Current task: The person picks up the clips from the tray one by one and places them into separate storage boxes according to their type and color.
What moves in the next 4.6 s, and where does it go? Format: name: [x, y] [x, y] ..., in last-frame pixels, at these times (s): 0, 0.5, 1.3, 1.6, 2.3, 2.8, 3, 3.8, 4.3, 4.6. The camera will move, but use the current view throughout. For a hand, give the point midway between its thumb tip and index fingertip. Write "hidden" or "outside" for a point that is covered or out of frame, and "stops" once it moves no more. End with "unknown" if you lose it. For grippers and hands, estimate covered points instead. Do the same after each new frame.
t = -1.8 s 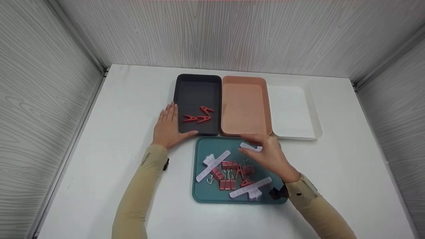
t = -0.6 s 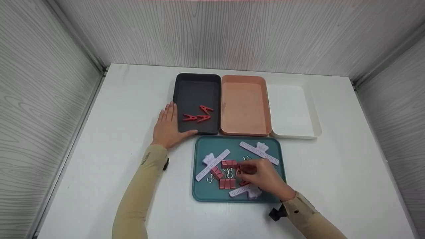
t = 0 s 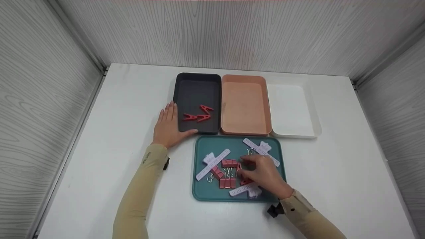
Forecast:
red plastic clothespin: [239, 170] [238, 169] [243, 167] [243, 167] [241, 164] [240, 160] [238, 158] [238, 151] [237, 144] [235, 140]
right hand: [235, 162] [231, 165] [240, 166] [240, 166] [239, 163] [238, 159] [238, 158] [238, 151] [237, 144] [236, 139]

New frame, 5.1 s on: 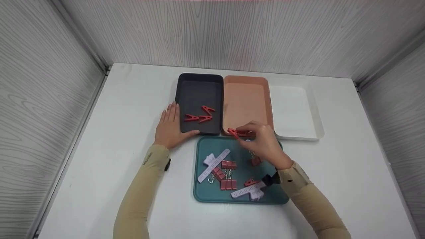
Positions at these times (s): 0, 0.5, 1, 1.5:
red plastic clothespin: [233, 133] [227, 128] [224, 119] [219, 111]
right hand: [234, 133] [228, 127] [224, 118] [219, 109]

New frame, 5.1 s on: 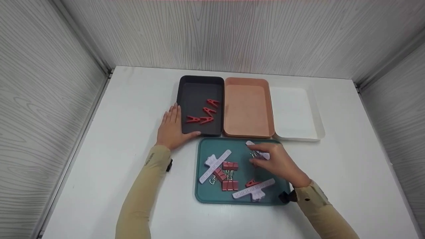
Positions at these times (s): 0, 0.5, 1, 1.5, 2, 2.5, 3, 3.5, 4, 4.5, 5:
red plastic clothespin: [252, 183] [252, 183] [251, 183] [251, 182] [251, 181] [250, 181] [250, 180] [250, 177] [249, 173] stops
right hand: [245, 152] [248, 172] [248, 175] [248, 176] [249, 176] [248, 175] [249, 174] [249, 172] [249, 170] stops

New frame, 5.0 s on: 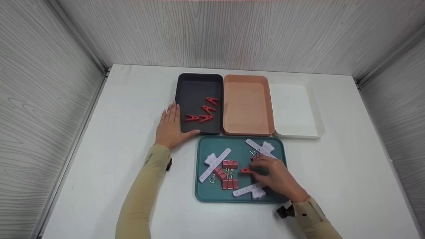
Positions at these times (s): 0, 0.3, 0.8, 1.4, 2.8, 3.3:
red plastic clothespin: [246, 171] [241, 165] [239, 143] [223, 118] [197, 101] [194, 105]
right hand: [247, 167] [243, 163] [241, 142] [224, 116] [197, 97] [196, 94]

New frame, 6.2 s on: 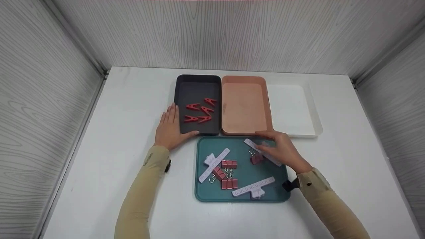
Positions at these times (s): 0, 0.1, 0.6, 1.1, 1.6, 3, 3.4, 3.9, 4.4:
red binder clip: [256, 158] [256, 158] [255, 159] [254, 162] [253, 162] [255, 162] [254, 157] [255, 146] [255, 137]
right hand: [253, 137] [253, 140] [253, 151] [250, 154] [248, 159] [250, 156] [251, 150] [252, 140] [254, 129]

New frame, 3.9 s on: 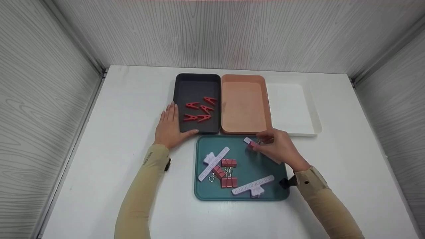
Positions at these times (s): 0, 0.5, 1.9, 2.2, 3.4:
red binder clip: [254, 145] [255, 135] [237, 121] [235, 120] [234, 119]
right hand: [251, 138] [254, 127] [237, 110] [235, 110] [235, 105]

